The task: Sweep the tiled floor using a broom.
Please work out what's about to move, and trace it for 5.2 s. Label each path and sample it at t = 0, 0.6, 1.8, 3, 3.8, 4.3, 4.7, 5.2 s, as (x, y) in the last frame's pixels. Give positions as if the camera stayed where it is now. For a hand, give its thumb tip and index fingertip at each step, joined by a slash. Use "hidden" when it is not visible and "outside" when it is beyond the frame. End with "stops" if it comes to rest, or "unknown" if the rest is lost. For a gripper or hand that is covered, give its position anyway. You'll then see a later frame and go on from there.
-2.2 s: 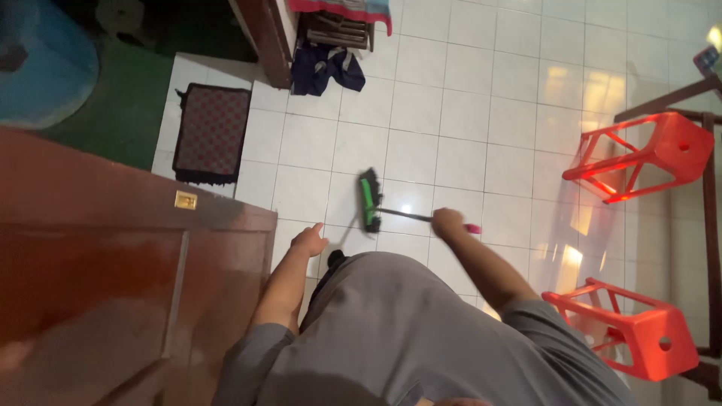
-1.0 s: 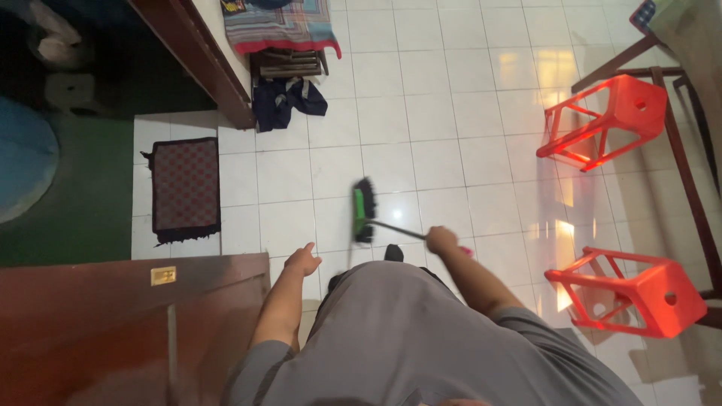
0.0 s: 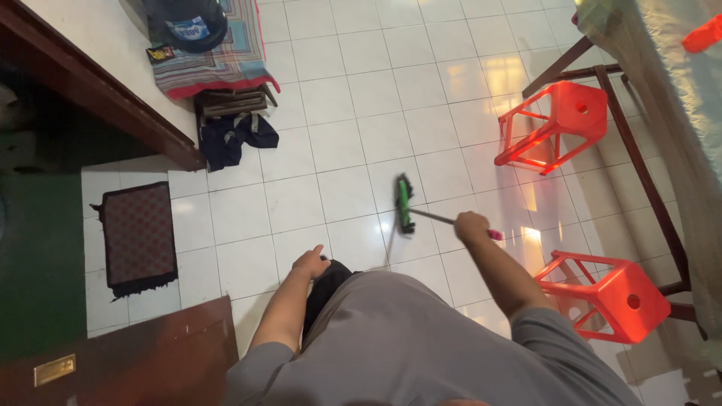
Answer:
green broom with black bristles: (429, 215) (374, 201) (350, 158) (387, 114) (364, 80) (382, 52) (398, 23) (363, 35)
left hand: (329, 262)/(320, 244) (314, 239)/(305, 222) (289, 194)/(281, 180) (330, 129)/(319, 120) (316, 92)/(306, 83) (300, 73)/(292, 64) (309, 55)/(301, 48) (325, 17)/(314, 12)
right hand: (463, 223)/(463, 225) (438, 208)/(442, 209) (413, 165)/(415, 169) (444, 116)/(457, 120) (402, 76)/(403, 79) (440, 49)/(440, 55) (429, 20)/(431, 26) (426, 33)/(422, 38)

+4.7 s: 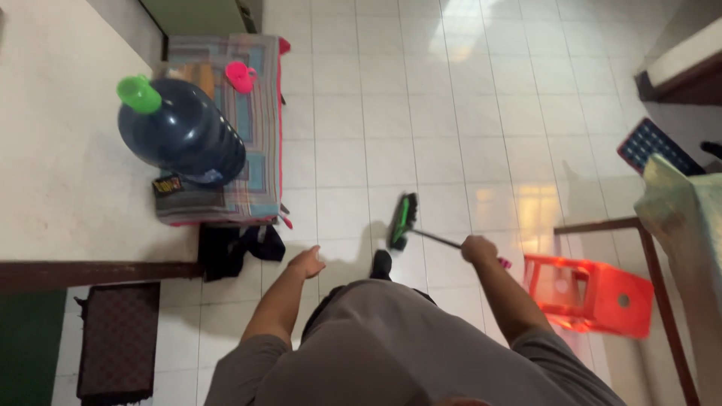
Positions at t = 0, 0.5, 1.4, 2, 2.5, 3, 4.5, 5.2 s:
green broom with black bristles: (431, 236) (390, 213) (400, 152) (422, 121) (395, 119) (425, 84) (425, 32) (370, 31)
left hand: (324, 265)/(317, 244) (350, 224)/(339, 207) (348, 167)/(340, 153) (320, 146)/(313, 133) (330, 139)/(323, 127) (350, 111)/(339, 101) (315, 54)/(308, 45) (320, 32)/(313, 26)
right hand: (468, 248)/(469, 249) (461, 228)/(455, 229) (442, 162)/(441, 165) (478, 123)/(479, 128) (432, 125)/(434, 129) (482, 84)/(480, 89) (456, 29)/(458, 36) (425, 38)/(417, 42)

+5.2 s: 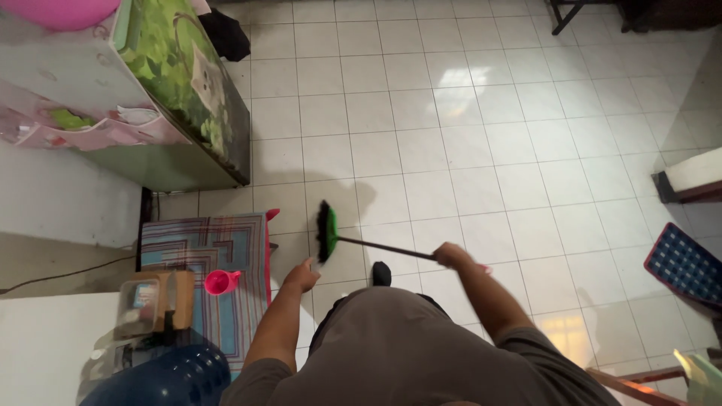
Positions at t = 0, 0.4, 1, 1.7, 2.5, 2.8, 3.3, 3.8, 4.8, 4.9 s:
green broom with black bristles: (376, 246) (469, 197) (377, 200) (465, 144) (372, 149) (368, 144) (344, 140) (379, 100) (357, 94) (351, 88)
left hand: (319, 274)/(310, 256) (341, 234)/(331, 217) (351, 218)/(340, 203) (316, 177)/(307, 163) (309, 162)/(301, 149) (305, 162)/(297, 150) (299, 159)/(291, 145) (301, 150)/(293, 138) (314, 114)/(306, 105) (312, 113)/(304, 103)
right hand: (441, 260)/(432, 258) (499, 200)/(501, 201) (422, 204)/(419, 206) (499, 143)/(501, 147) (401, 164)/(402, 168) (390, 165)/(393, 165) (364, 158)/(373, 168) (400, 123)/(400, 131) (376, 101)/(377, 107) (372, 96)/(374, 101)

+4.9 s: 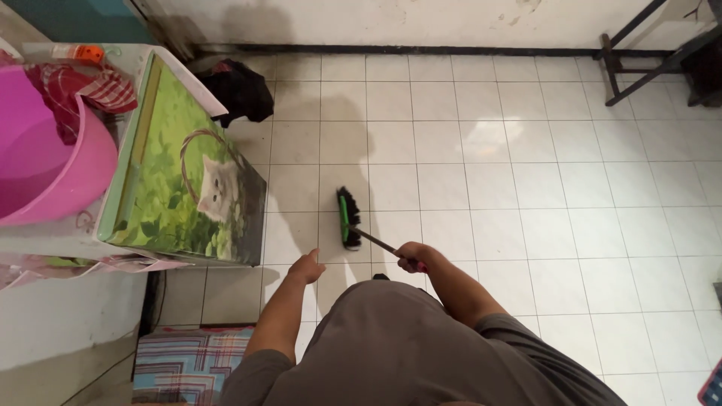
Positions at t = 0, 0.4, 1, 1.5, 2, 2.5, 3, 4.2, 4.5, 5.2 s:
green broom with black bristles: (371, 238) (397, 211) (460, 207) (398, 196) (353, 184) (387, 141) (419, 144) (360, 91) (411, 81) (413, 99)
left hand: (325, 267)/(316, 246) (331, 248)/(321, 230) (349, 217)/(338, 199) (340, 209)/(331, 191) (315, 190)/(304, 173) (305, 166)/(299, 150) (292, 159)/(286, 143) (324, 113)/(314, 100) (338, 104)/(329, 91) (331, 87)/(325, 75)
right hand: (395, 251)/(397, 257) (440, 229)/(446, 239) (462, 223)/(462, 230) (414, 210)/(415, 217) (375, 194)/(378, 201) (411, 165)/(411, 175) (421, 160)/(420, 166) (392, 102)/(393, 108) (434, 99)/(436, 109) (421, 106)/(421, 113)

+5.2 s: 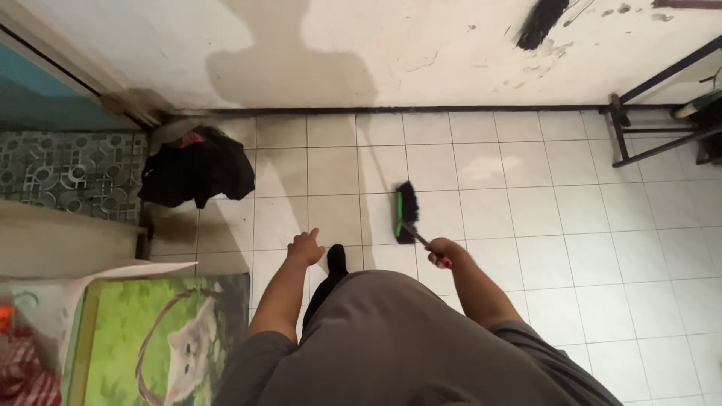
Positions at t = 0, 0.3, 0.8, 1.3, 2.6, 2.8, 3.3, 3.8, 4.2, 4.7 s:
green broom with black bristles: (417, 236) (381, 220) (332, 200) (401, 162) (316, 120) (331, 113) (430, 106) (476, 149) (484, 176) (482, 88)
left hand: (323, 249)/(315, 227) (317, 237)/(309, 216) (295, 209)/(288, 189) (293, 188)/(288, 169) (302, 146)/(293, 132) (307, 141)/(298, 127) (346, 113)/(341, 99) (388, 99)/(393, 86) (406, 83)/(414, 73) (409, 70)/(419, 62)
right hand: (427, 246)/(427, 253) (399, 233)/(398, 240) (360, 209)/(362, 217) (428, 182)/(428, 191) (353, 127)/(355, 131) (380, 121)/(379, 127) (450, 129)/(447, 132) (481, 179)/(479, 181) (471, 196)/(465, 199) (473, 115)/(469, 119)

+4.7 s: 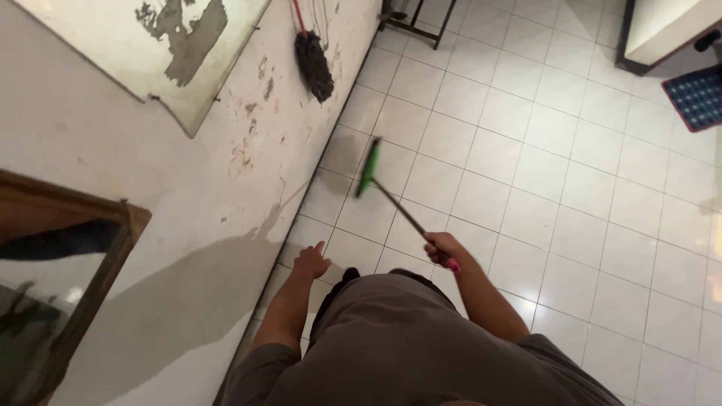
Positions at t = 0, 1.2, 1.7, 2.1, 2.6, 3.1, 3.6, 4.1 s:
green broom with black bristles: (398, 206) (525, 206) (477, 152) (415, 145) (485, 167) (518, 171) (429, 96) (426, 92)
left hand: (331, 261)/(321, 240) (400, 187)/(396, 168) (406, 185)/(401, 167) (397, 175)/(394, 157) (384, 151)/(382, 135) (381, 126)/(379, 111) (373, 115)/(372, 101) (387, 100)/(384, 88)
right hand: (425, 233)/(428, 240) (533, 232)/(533, 239) (497, 185)/(491, 187) (446, 170)/(447, 176) (513, 197)/(515, 203) (496, 190)/(492, 197) (452, 124)/(448, 131) (449, 116)/(449, 120)

